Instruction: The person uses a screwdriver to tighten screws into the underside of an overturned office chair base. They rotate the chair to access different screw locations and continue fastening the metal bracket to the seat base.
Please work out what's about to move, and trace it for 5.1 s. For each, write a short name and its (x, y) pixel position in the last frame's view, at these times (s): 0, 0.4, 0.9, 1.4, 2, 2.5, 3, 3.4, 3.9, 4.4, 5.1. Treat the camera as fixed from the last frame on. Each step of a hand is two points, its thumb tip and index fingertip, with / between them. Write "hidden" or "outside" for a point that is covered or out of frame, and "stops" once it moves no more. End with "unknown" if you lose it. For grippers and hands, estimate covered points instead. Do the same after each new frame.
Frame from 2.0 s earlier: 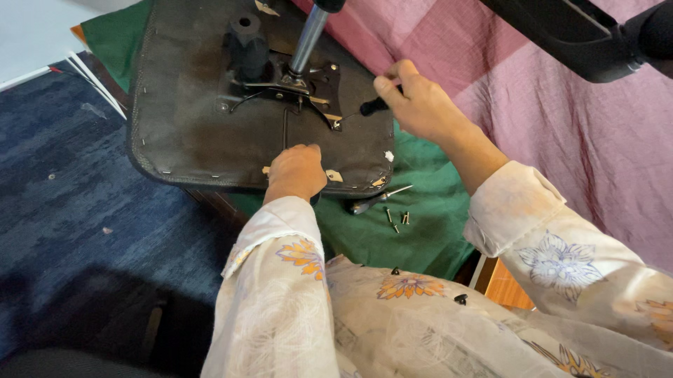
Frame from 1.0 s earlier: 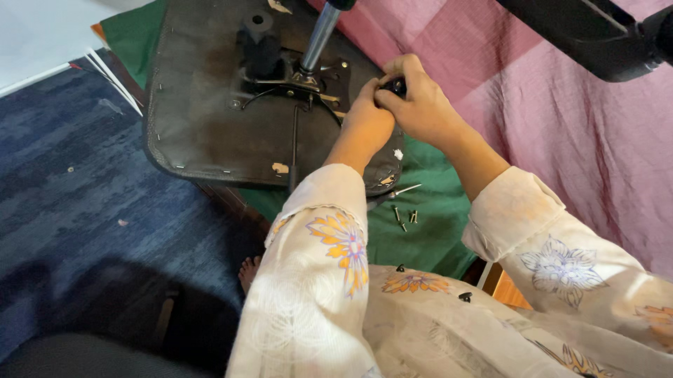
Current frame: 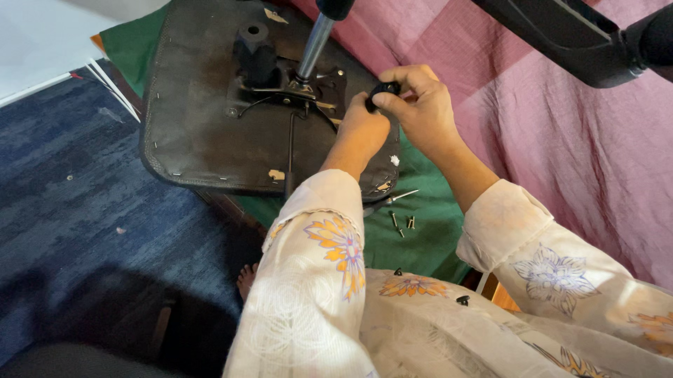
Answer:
black-handled screwdriver: (376, 98) (375, 99) (375, 96) (389, 86) (395, 91) (383, 98) (392, 96) (391, 100) (392, 105) (362, 86) (342, 100)
left hand: (379, 107)/(365, 90) (378, 106)/(364, 90) (377, 110)/(363, 89) (385, 99)/(388, 64) (391, 111)/(388, 75) (393, 113)/(374, 81) (396, 102)/(394, 85) (392, 111)/(399, 81) (401, 117)/(388, 91) (376, 91)/(360, 75) (357, 105)/(338, 91)
right hand: (380, 99)/(386, 75) (379, 99)/(383, 77) (392, 94)/(387, 74) (398, 93)/(396, 67) (405, 108)/(396, 69) (388, 122)/(379, 85) (382, 110)/(386, 82) (385, 115)/(385, 92) (385, 127)/(379, 100) (377, 151)/(368, 134) (359, 166)/(351, 128)

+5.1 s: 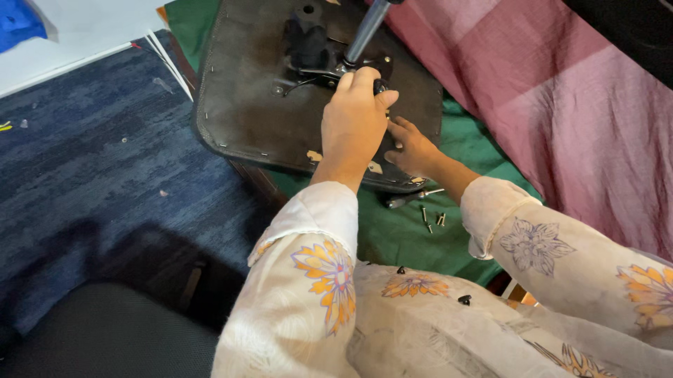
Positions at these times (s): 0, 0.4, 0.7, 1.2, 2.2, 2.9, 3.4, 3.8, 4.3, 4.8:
black-handled screwdriver: (379, 87) (380, 85) (379, 86) (382, 89) (394, 105) (390, 107) (407, 114) (420, 168) (396, 174) (386, 167)
black office chair: (334, 76) (334, 76) (334, 76) (334, 76) (334, 76) (334, 76) (334, 76) (334, 76) (347, 70) (319, 64)
small metal screw: (399, 145) (391, 140) (390, 137) (393, 135) (442, 200) (437, 206) stops
left hand: (393, 93)/(376, 78) (393, 92)/(376, 77) (392, 92)/(375, 77) (395, 96)/(377, 79) (409, 113)/(390, 96) (404, 112)/(386, 97) (422, 121)/(406, 104) (403, 140)/(387, 124) (274, 141)/(253, 126) (256, 132)/(229, 136)
right hand: (389, 158)/(384, 119) (378, 153)/(373, 122) (378, 147)/(374, 126) (377, 140)/(378, 129) (446, 206)/(446, 204) (431, 213)/(430, 212) (395, 179)/(406, 157) (415, 158)/(417, 158) (392, 163)/(389, 163) (369, 159)/(376, 162)

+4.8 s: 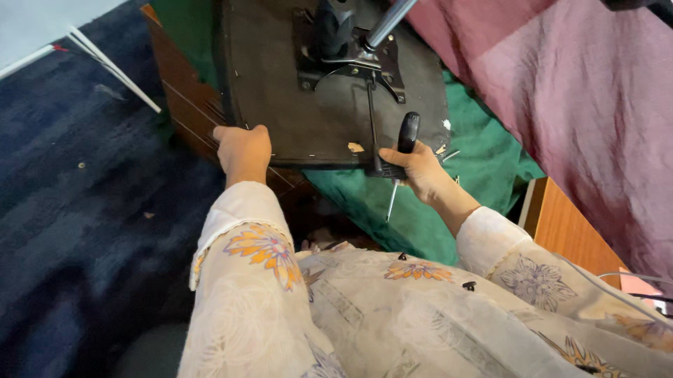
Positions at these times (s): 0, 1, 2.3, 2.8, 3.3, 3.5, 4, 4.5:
black-handled screwdriver: (402, 155) (408, 164) (398, 157) (398, 160) (425, 156) (444, 157) (445, 156) (446, 163)
black office chair: (353, 63) (343, 65) (339, 56) (342, 59) (336, 60) (337, 62) (337, 58) (344, 59)
left hand: (259, 130)/(227, 137) (245, 140)/(222, 145) (231, 139)/(203, 125) (236, 133)/(202, 136) (253, 137)/(225, 164) (248, 138)/(224, 164) (233, 138)/(204, 161) (219, 126)/(188, 138)
right hand: (384, 150)/(389, 151) (394, 147)/(396, 149) (379, 142)/(385, 141) (381, 142)/(387, 142) (413, 134)/(419, 135) (435, 133)/(442, 137) (433, 123)/(432, 140) (430, 136)/(435, 147)

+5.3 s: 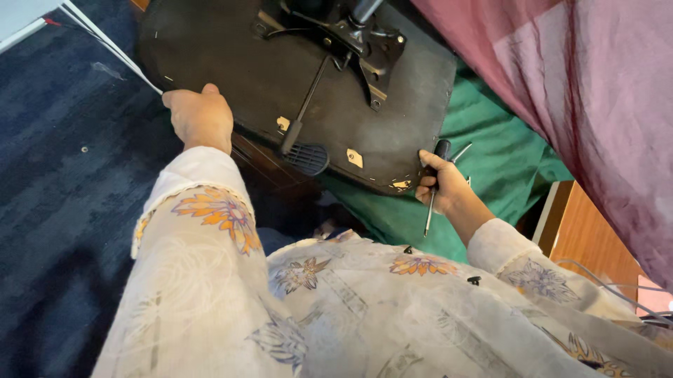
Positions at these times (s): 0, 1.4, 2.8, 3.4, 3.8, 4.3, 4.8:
black-handled screwdriver: (435, 178) (442, 154) (431, 157) (429, 165) (416, 177) (407, 187) (436, 135)
black office chair: (334, 44) (307, 38) (319, 31) (333, 25) (337, 30) (341, 40) (328, 47)
left hand: (212, 89)/(177, 100) (277, 133)/(247, 133) (282, 111)/(239, 126) (272, 93)/(240, 90) (261, 81)/(241, 80) (276, 91)/(239, 59) (295, 127)/(262, 97)
right hand: (423, 151)/(431, 163) (448, 123)/(444, 132) (430, 116)/(429, 136) (422, 132)/(430, 144) (410, 144)/(415, 156) (399, 155)/(404, 169) (470, 108)/(448, 118)

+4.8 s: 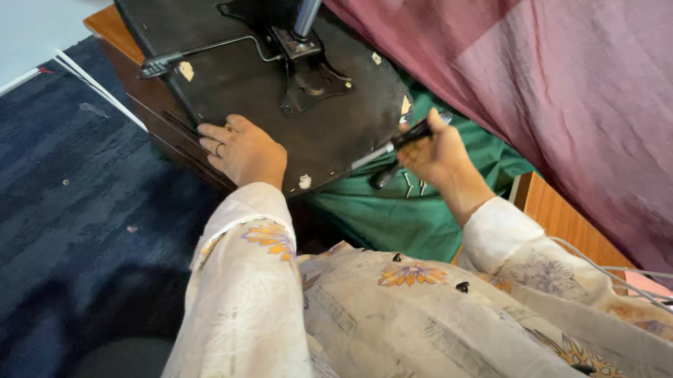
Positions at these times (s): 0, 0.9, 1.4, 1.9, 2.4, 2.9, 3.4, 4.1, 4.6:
black-handled screwdriver: (406, 139) (409, 78) (400, 82) (383, 80) (396, 59) (397, 60) (394, 66) (395, 63) (396, 55)
black office chair: (289, 61) (261, 79) (244, 83) (276, 80) stops
left hand: (263, 143)/(225, 117) (424, 5)/(409, 14) outside (365, 107)/(364, 75) (399, 83)/(383, 50) (405, 89)/(388, 51) (394, 87)/(385, 65) (392, 83)/(382, 58) (396, 75)/(381, 54)
right hand: (436, 110)/(416, 122) (420, 71)/(425, 60) (417, 74)/(423, 61) (396, 73)/(402, 58) (390, 74)/(394, 64) (388, 72)/(391, 49) (392, 73)/(390, 52) (392, 76)/(391, 43) (400, 62)/(403, 32)

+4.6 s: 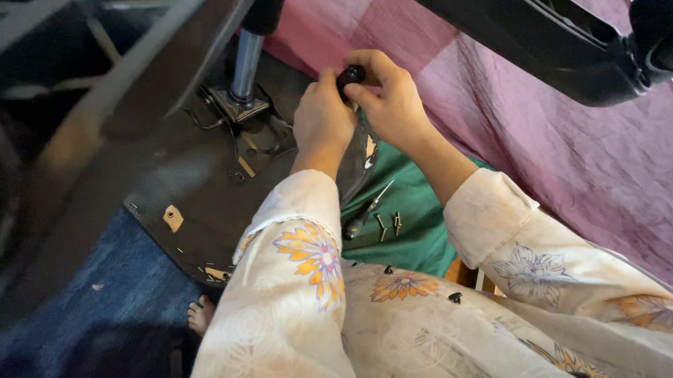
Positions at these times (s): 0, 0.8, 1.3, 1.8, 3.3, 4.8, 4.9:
black-handled screwdriver: (347, 81) (350, 84) (352, 81) (350, 91) (345, 96) stops
left hand: (350, 98)/(333, 80) (357, 105)/(338, 83) (359, 103)/(343, 82) (350, 107)/(337, 90) (329, 99)/(332, 83) (345, 107)/(331, 96) (345, 103)/(334, 91)
right hand: (350, 89)/(349, 59) (351, 88)/(348, 66) (349, 85)/(351, 73) (349, 98)/(352, 81) (342, 117)/(337, 105) (339, 104)/(336, 97) (341, 104)/(339, 84)

